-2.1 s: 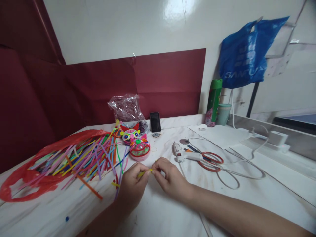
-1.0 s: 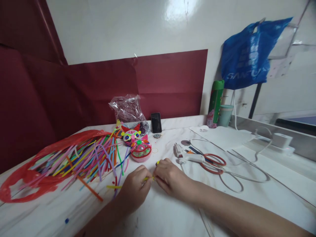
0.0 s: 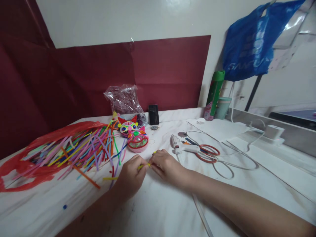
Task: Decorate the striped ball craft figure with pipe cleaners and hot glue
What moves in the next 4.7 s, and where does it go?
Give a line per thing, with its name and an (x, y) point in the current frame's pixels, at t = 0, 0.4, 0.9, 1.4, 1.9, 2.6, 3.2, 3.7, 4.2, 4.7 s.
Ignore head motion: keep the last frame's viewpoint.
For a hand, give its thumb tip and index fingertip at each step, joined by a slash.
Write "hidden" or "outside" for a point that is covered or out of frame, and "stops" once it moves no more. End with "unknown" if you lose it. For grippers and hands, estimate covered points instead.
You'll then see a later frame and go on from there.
yellow pipe cleaner: (142, 167) (146, 162) (140, 164) (141, 165) (144, 162) (145, 168) (146, 162) (141, 164) (147, 161) (142, 165)

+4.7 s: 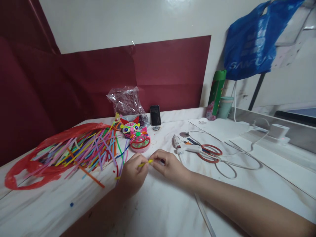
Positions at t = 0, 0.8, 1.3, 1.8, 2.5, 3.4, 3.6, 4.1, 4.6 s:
right hand: (152, 163)/(151, 165) (154, 159)/(155, 163) (154, 164)/(155, 170) (152, 160)/(154, 164) (153, 166)/(150, 166) (153, 159)/(156, 163) (151, 160)/(154, 165) (153, 166)/(154, 171) (153, 165)/(154, 169)

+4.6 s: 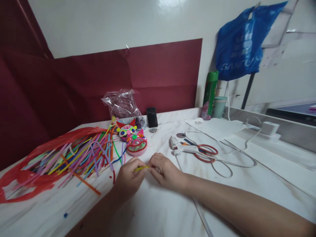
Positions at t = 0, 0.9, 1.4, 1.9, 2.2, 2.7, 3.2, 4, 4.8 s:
yellow pipe cleaner: (140, 169) (136, 163) (136, 159) (136, 160) (140, 162) (142, 163) (142, 163) (142, 166) (143, 167)
dark tassel with yellow coil: hidden (160, 161) (160, 161) (160, 161) (155, 156) (150, 163) (150, 165) (147, 168) (152, 168)
left hand: (145, 168)/(145, 172) (140, 163)/(139, 165) (139, 158)/(135, 161) (139, 159)/(134, 161) (143, 160)/(139, 163) (144, 162)/(141, 164) (144, 162)/(142, 164) (144, 165)/(142, 167) (145, 164)/(143, 168)
right hand: (150, 169)/(151, 173) (155, 149)/(154, 148) (163, 147)/(160, 147) (164, 152)/(159, 152) (155, 155)/(155, 155) (146, 168)/(149, 165) (147, 168)/(149, 166) (148, 171)/(150, 172) (156, 162)/(156, 157)

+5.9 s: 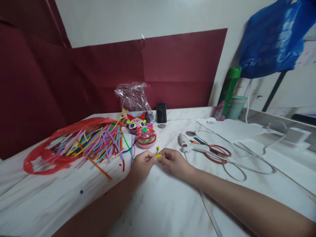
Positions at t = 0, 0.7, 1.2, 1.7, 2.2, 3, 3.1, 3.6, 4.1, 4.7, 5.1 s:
yellow pipe cleaner: (156, 156) (149, 150) (150, 150) (154, 163) (152, 160) (161, 171) (160, 168) (152, 170) (149, 153) (150, 159) (154, 155)
left hand: (157, 158)/(155, 160) (148, 151)/(147, 153) (147, 151)/(148, 153) (151, 163)/(152, 169) (151, 161)/(153, 166) (152, 173)/(153, 174) (153, 170)/(153, 172) (147, 167)/(146, 173) (144, 154)/(142, 162) (142, 159)/(144, 164) (151, 156)/(151, 165)
right hand: (157, 159)/(159, 161) (159, 159)/(162, 164) (158, 156)/(162, 161) (159, 166)/(162, 171) (158, 165)/(167, 168) (165, 176)/(169, 178) (162, 173)/(168, 175) (165, 177)/(170, 179) (154, 161)/(155, 159) (163, 164)/(165, 168) (160, 158)/(161, 158)

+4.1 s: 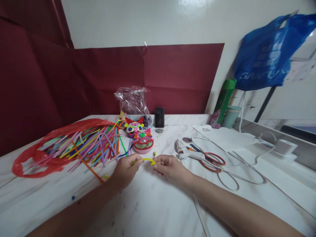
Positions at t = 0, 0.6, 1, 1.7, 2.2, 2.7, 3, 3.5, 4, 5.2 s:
yellow pipe cleaner: (147, 159) (146, 165) (152, 162) (148, 158) (153, 162) (145, 162) (147, 158) (154, 172) (148, 165) (148, 164)
left hand: (142, 161)/(139, 168) (140, 165)/(141, 170) (148, 162)/(148, 172) (148, 161)/(149, 165) (151, 165)/(151, 168) (143, 163)/(142, 167) (144, 159)/(142, 161) (148, 172)/(149, 177) (143, 166)/(143, 171) (147, 165)/(146, 170)
right hand: (151, 168)/(152, 166) (160, 171)/(161, 175) (157, 165)/(158, 165) (156, 160)/(156, 158) (155, 161)/(156, 162) (166, 171)/(163, 174) (153, 166)/(155, 164) (161, 178)/(163, 181) (157, 172)/(161, 175) (153, 168)/(156, 171)

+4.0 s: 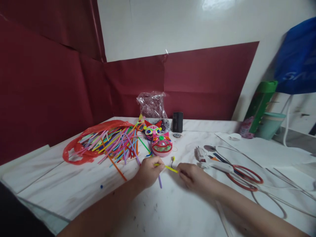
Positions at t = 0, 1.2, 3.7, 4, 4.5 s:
yellow pipe cleaner: (167, 167) (164, 166) (135, 143) stops
right hand: (178, 175)/(182, 179) (174, 170)/(177, 174) (182, 168)/(177, 168) stops

